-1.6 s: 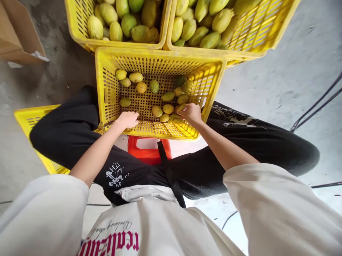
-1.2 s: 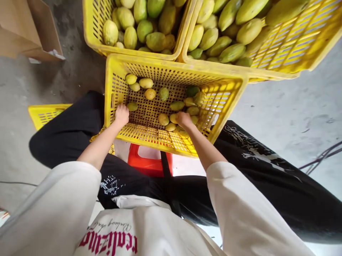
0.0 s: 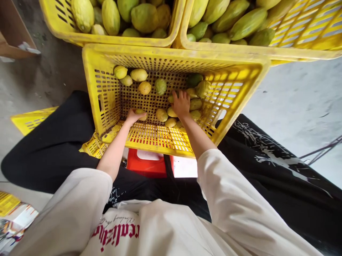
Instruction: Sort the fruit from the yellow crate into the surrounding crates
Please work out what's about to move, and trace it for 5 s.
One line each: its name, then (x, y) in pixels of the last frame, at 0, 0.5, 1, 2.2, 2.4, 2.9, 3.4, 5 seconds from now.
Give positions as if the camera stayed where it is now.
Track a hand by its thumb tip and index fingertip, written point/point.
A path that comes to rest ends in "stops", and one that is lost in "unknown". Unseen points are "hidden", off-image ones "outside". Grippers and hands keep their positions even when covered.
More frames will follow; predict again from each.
yellow mango: (141, 114) (139, 103) (137, 174) (137, 95) (146, 100) (151, 102) (146, 99) (135, 95)
green mango: (176, 98) (168, 111) (169, 208) (178, 138) (188, 135) (188, 127) (183, 131) (204, 102)
left hand: (146, 113)/(141, 111) (150, 98)/(144, 88) (146, 170)/(140, 142) (149, 78)/(136, 72) (144, 62)/(152, 86) (139, 62)/(160, 81) (127, 60)/(150, 73) (126, 62)/(131, 63)
right hand: (164, 98)/(167, 96) (159, 108)/(165, 95) (178, 182)/(169, 152) (183, 58)/(165, 94) (207, 42)/(174, 94) (189, 52)/(184, 83) (192, 60)/(183, 88) (242, 20)/(208, 64)

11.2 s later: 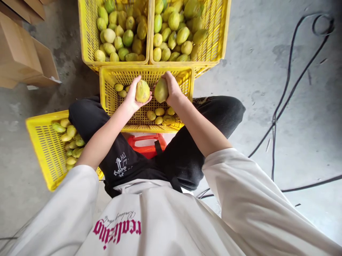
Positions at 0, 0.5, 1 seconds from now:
green mango: (161, 90) (165, 90) (168, 90)
left hand: (134, 64)/(145, 76) (140, 68)/(145, 78) (139, 67)/(147, 79)

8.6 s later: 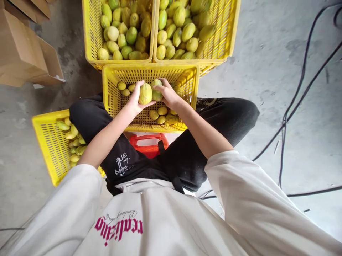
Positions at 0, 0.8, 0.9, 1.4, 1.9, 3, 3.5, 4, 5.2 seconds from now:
green mango: (157, 90) (170, 95) (169, 95) (171, 93) (171, 91) (171, 94) (168, 94) (168, 95) (175, 96)
left hand: (143, 77)/(148, 82) (138, 66)/(143, 76) (139, 68)/(142, 76) (136, 79)/(138, 82) (133, 77)/(138, 86) (137, 80)/(140, 87) (137, 83)/(140, 87) (138, 82)/(141, 87) (139, 77)/(142, 87)
right hand: (146, 79)/(152, 81) (163, 83)/(168, 83) (161, 84)/(167, 83) (165, 81)/(170, 83) (170, 78)/(174, 78) (159, 85)/(167, 82) (160, 84)/(169, 84) (162, 80)/(169, 85) (159, 79)/(164, 78)

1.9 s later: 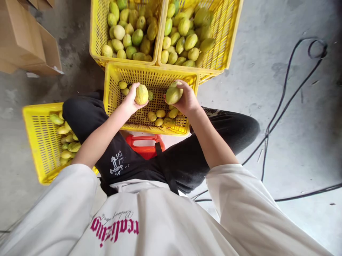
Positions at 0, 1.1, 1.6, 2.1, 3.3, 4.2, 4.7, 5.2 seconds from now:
green mango: (173, 94) (172, 97) (169, 97) (169, 97) (176, 99) stops
left hand: (137, 76)/(141, 85) (141, 80)/(143, 87) (140, 82)/(143, 87) (141, 82)/(144, 87) (143, 77)/(144, 87) (149, 75)/(144, 85) (146, 78)/(145, 88) (141, 82)/(144, 90)
right hand: (174, 81)/(176, 82) (162, 86)/(170, 85) (164, 86)/(171, 88) (166, 82)/(171, 88) (163, 82)/(167, 81) unknown

